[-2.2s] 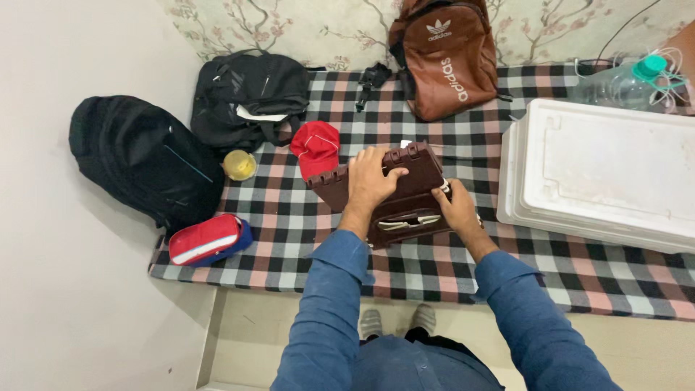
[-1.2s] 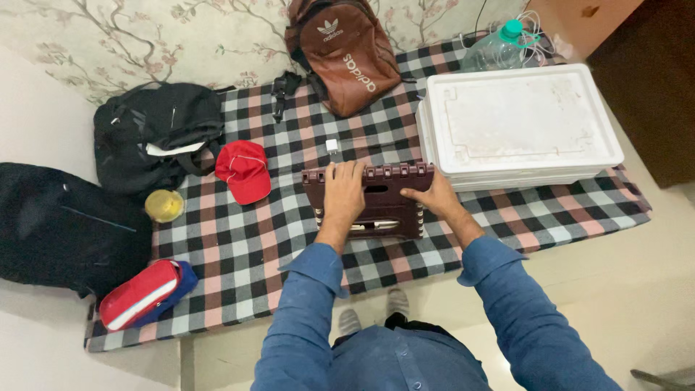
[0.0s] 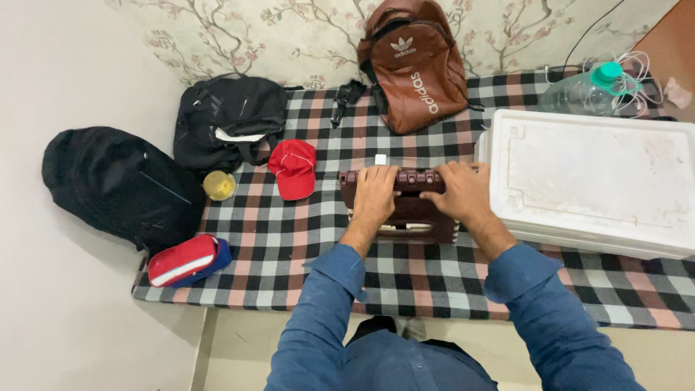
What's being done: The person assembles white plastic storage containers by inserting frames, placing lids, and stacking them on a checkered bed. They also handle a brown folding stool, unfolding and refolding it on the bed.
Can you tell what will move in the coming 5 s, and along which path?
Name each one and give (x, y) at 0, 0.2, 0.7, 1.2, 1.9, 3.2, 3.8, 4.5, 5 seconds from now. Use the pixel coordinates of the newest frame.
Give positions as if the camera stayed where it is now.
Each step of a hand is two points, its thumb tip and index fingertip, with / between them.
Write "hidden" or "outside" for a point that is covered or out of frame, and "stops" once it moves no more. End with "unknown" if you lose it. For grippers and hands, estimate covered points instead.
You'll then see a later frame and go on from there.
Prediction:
brown folding stool: (404, 205) (406, 154) (414, 77) (410, 68) (401, 54) stops
left hand: (395, 191)/(398, 166) (398, 146)/(399, 121) (403, 70)/(404, 46) (400, 47)/(395, 18) (388, 58)/(380, 51) (254, 307)/(243, 277) outside outside outside
right hand: (422, 199)/(436, 173) (422, 148)/(436, 121) (425, 66)/(435, 42) (424, 45)/(433, 20) (404, 63)/(424, 33) (309, 218)/(298, 210) outside outside outside

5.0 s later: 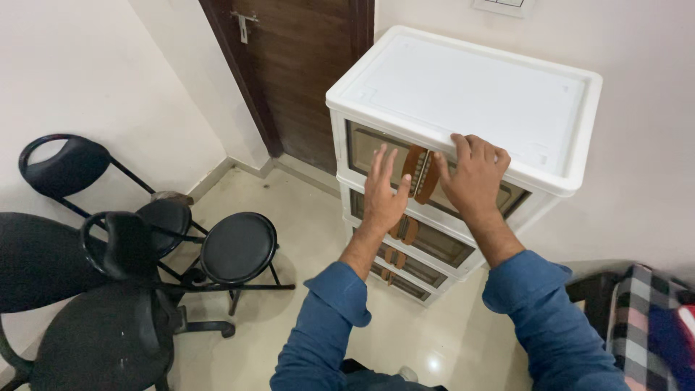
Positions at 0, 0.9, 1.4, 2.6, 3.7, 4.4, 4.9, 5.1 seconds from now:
white storage box with orange handles: (440, 176) (428, 170) (433, 160) (674, 323) outside outside outside outside
white plastic lid: (469, 104) (458, 92) (462, 84) outside outside outside outside outside
left hand: (406, 178)/(393, 149) (401, 135)/(401, 113) (407, 117)/(411, 91) outside outside outside outside outside
right hand: (437, 154)/(456, 136) (432, 149)/(456, 132) (441, 129)/(472, 110) outside outside outside outside outside

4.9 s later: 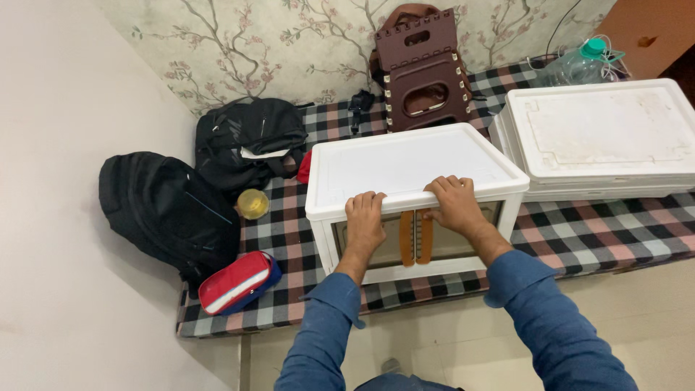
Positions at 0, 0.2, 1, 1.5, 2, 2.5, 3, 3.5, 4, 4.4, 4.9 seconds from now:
white storage box with orange handles: (414, 231) (415, 236) (418, 250) (419, 252) (438, 254) (444, 241) stops
white plastic lid: (408, 167) (408, 172) (416, 188) (418, 186) (434, 187) (435, 178) (420, 179) (425, 181) (429, 160) (446, 142) (554, 135)
left hand: (378, 223)/(384, 194) (378, 231)/(385, 205) (414, 252)/(403, 234) (409, 245)/(403, 232) (415, 237)/(408, 228) (429, 229)/(403, 233) (435, 218)/(422, 219) (437, 213)/(428, 218) (437, 212)/(426, 215) (457, 195)/(442, 192) (573, 183)/(553, 177)
right hand: (425, 217)/(428, 191) (426, 223)/(429, 200) (440, 242)/(444, 226) (436, 243)/(444, 225) (444, 240)/(453, 222) (452, 230)/(460, 212) (517, 186)/(532, 180) (525, 184)/(520, 185) (534, 177)/(532, 168) (558, 172)/(553, 165) (666, 181)/(651, 178)

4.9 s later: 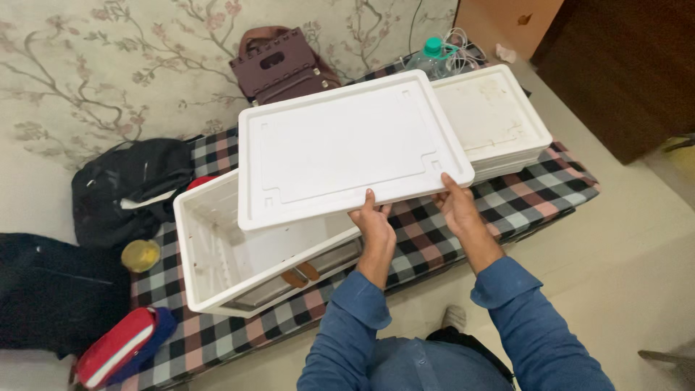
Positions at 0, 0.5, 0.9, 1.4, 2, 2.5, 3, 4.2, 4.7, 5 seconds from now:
white storage box with orange handles: (266, 248) (266, 248) (266, 248) (266, 248) (266, 248) (266, 248) (266, 248) (266, 248) (266, 248) (274, 229)
white plastic lid: (347, 149) (464, 115) (477, 118) (464, 120) (456, 119) (456, 120) (460, 115) (435, 119) stops
white rectangular plastic frame: (266, 234) (266, 234) (266, 234) (266, 234) (266, 234) (266, 234) (266, 234) (266, 234) (267, 209) (267, 207)
left hand: (370, 192)/(360, 187) (474, 159)/(464, 155) (444, 168)/(431, 165) (440, 165)/(426, 163) (431, 168)/(431, 174) (426, 171)/(429, 177) (425, 170)/(426, 172) (339, 247)/(332, 240) (321, 270)/(315, 261) (322, 267)/(311, 266)
right hand: (446, 175)/(442, 171) (547, 145)/(541, 141) (555, 144)/(549, 141) (536, 139)/(530, 139) (523, 141)/(531, 147) (522, 144)/(550, 148) (500, 146)/(519, 144) (368, 233)/(362, 216) (353, 235)/(347, 228) (352, 232)/(346, 225)

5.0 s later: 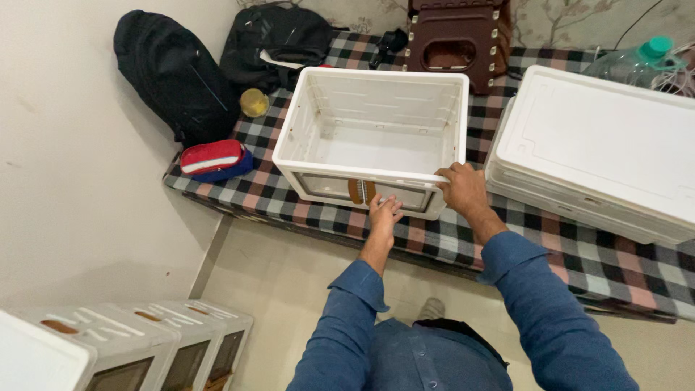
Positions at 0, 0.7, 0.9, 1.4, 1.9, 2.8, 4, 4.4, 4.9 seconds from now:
white storage box with orange handles: (374, 139) (372, 135) (369, 138) (373, 132) (371, 130) (362, 130) (367, 134) stops
left hand: (389, 199)/(380, 194) (358, 171)/(348, 170) (353, 171)/(347, 168) (324, 160)/(333, 163) (302, 157)/(316, 159) (307, 147)/(310, 152) (382, 159)/(373, 158) (386, 154)/(377, 153) (387, 148)/(376, 145)
right hand: (437, 185)/(436, 175) (438, 171)/(436, 163) (420, 170)/(419, 162) (329, 162)/(337, 154) (313, 156)/(328, 153) (310, 152)/(322, 148) (450, 136)/(454, 141) (454, 126)/(457, 130) (453, 126)/(457, 131)

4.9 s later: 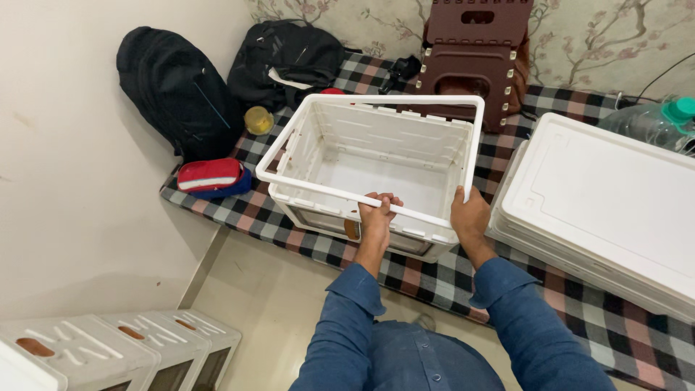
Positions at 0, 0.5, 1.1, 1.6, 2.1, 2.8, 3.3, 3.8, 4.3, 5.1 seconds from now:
white rectangular plastic frame: (376, 156) (373, 159) (365, 164) (339, 151) (256, 142) (219, 146) (342, 167) (525, 266) (624, 248) (651, 222)
left hand: (387, 199)/(376, 194) (374, 199)/(365, 192) (316, 193)/(305, 189) (301, 203)/(292, 197) (260, 203)/(257, 200) (232, 211)/(232, 209) (325, 234)/(320, 225) (446, 291)/(438, 273) (537, 268)/(527, 251) (594, 252)/(577, 238)
right hand: (459, 187)/(463, 190) (460, 191)/(464, 197) (445, 201)/(452, 198) (417, 195)/(424, 187) (326, 165)/(335, 161) (272, 165)/(285, 154) (425, 241)/(439, 230) (628, 390)/(633, 385) outside outside

